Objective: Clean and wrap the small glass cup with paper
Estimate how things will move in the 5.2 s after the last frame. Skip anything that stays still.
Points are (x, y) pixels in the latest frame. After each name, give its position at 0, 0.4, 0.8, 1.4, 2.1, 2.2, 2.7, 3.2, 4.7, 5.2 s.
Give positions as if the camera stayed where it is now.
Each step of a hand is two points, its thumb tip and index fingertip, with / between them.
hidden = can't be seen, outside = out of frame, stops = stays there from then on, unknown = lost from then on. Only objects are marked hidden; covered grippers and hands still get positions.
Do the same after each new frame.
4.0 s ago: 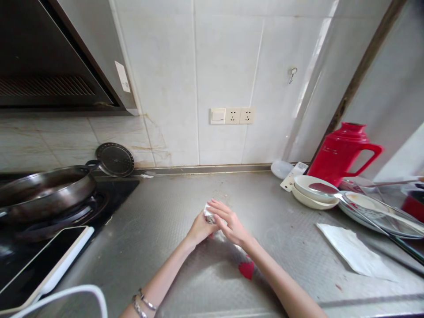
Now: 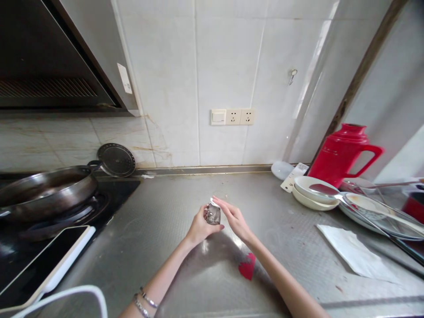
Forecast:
small white paper tissue: (213, 202) (212, 203) (208, 213) (208, 210) (211, 201) (211, 202) (214, 199) (211, 202) stops
left hand: (224, 227)/(214, 208) (223, 223)/(215, 212) (224, 222)/(218, 213) (224, 224)/(221, 215) (219, 218)/(219, 216) (219, 218)/(219, 217) (225, 230)/(215, 202) (219, 222)/(210, 207) (224, 227)/(216, 208) (222, 220)/(215, 210)
right hand: (220, 205)/(211, 201) (220, 206)/(210, 201) (216, 215)/(206, 209) (216, 215)/(206, 209) (211, 234)/(210, 201) (210, 232)/(210, 201) (211, 220)/(211, 198) (213, 219)/(210, 200) (221, 208)/(211, 203) (219, 210)/(210, 202)

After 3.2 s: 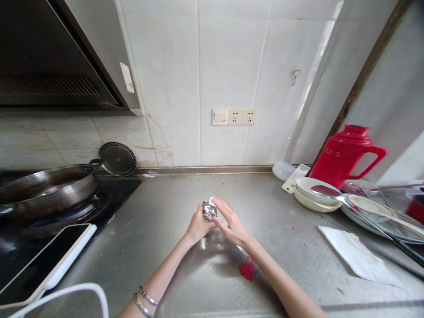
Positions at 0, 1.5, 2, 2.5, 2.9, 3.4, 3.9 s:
left hand: (220, 222)/(212, 207) (225, 227)/(217, 207) (223, 220)/(216, 210) (223, 221)/(216, 212) (223, 218)/(216, 214) (221, 215)/(217, 215) (224, 228)/(216, 203)
right hand: (214, 218)/(211, 200) (223, 208)/(212, 202) (221, 210)/(212, 202) (218, 216)/(209, 207) (223, 209)/(212, 203) (216, 221)/(211, 201) (213, 220)/(213, 199)

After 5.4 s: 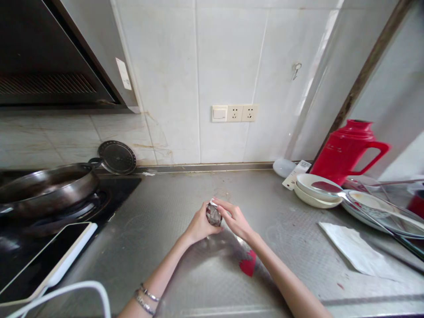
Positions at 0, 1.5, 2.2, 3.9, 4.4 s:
small glass cup: (213, 215) (208, 212) (208, 210) (209, 216) (204, 214)
small white paper tissue: (213, 202) (207, 199) (201, 212) (206, 219) (202, 205)
left hand: (223, 230)/(215, 203) (204, 199)/(221, 208) (200, 201)/(211, 209) (204, 205)/(218, 215) (201, 204)/(211, 203)
right hand: (217, 208)/(210, 201) (207, 223)/(208, 198) (204, 240)/(200, 209) (204, 251)/(206, 215) (200, 229)/(202, 201)

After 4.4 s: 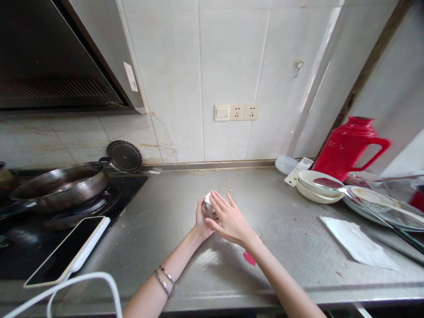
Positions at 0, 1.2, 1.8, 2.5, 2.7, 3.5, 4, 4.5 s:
small glass cup: (209, 208) (212, 207) (211, 206) (211, 207) (212, 208) (218, 211) (218, 206) (220, 207)
small white paper tissue: (208, 199) (211, 210) (210, 213) (209, 214) (216, 208) (220, 200) (228, 206) (221, 196)
left hand: (206, 199)/(216, 198) (207, 199)/(219, 205) (207, 198)/(217, 205) (206, 197)/(216, 203) (208, 198)/(218, 204) (222, 205)/(225, 199) (223, 218)/(217, 196) (224, 219)/(217, 193)
right hand: (207, 221)/(207, 196) (213, 235)/(211, 206) (212, 239)/(210, 209) (210, 241)/(208, 211) (217, 232)/(216, 206) (221, 218)/(223, 197) (233, 201)/(223, 197) (225, 196)/(218, 194)

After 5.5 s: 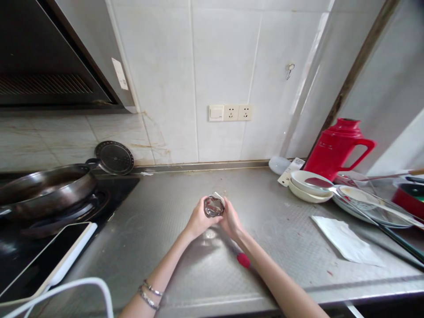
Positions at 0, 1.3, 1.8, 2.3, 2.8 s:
left hand: (221, 218)/(211, 198) (220, 216)/(203, 194) stops

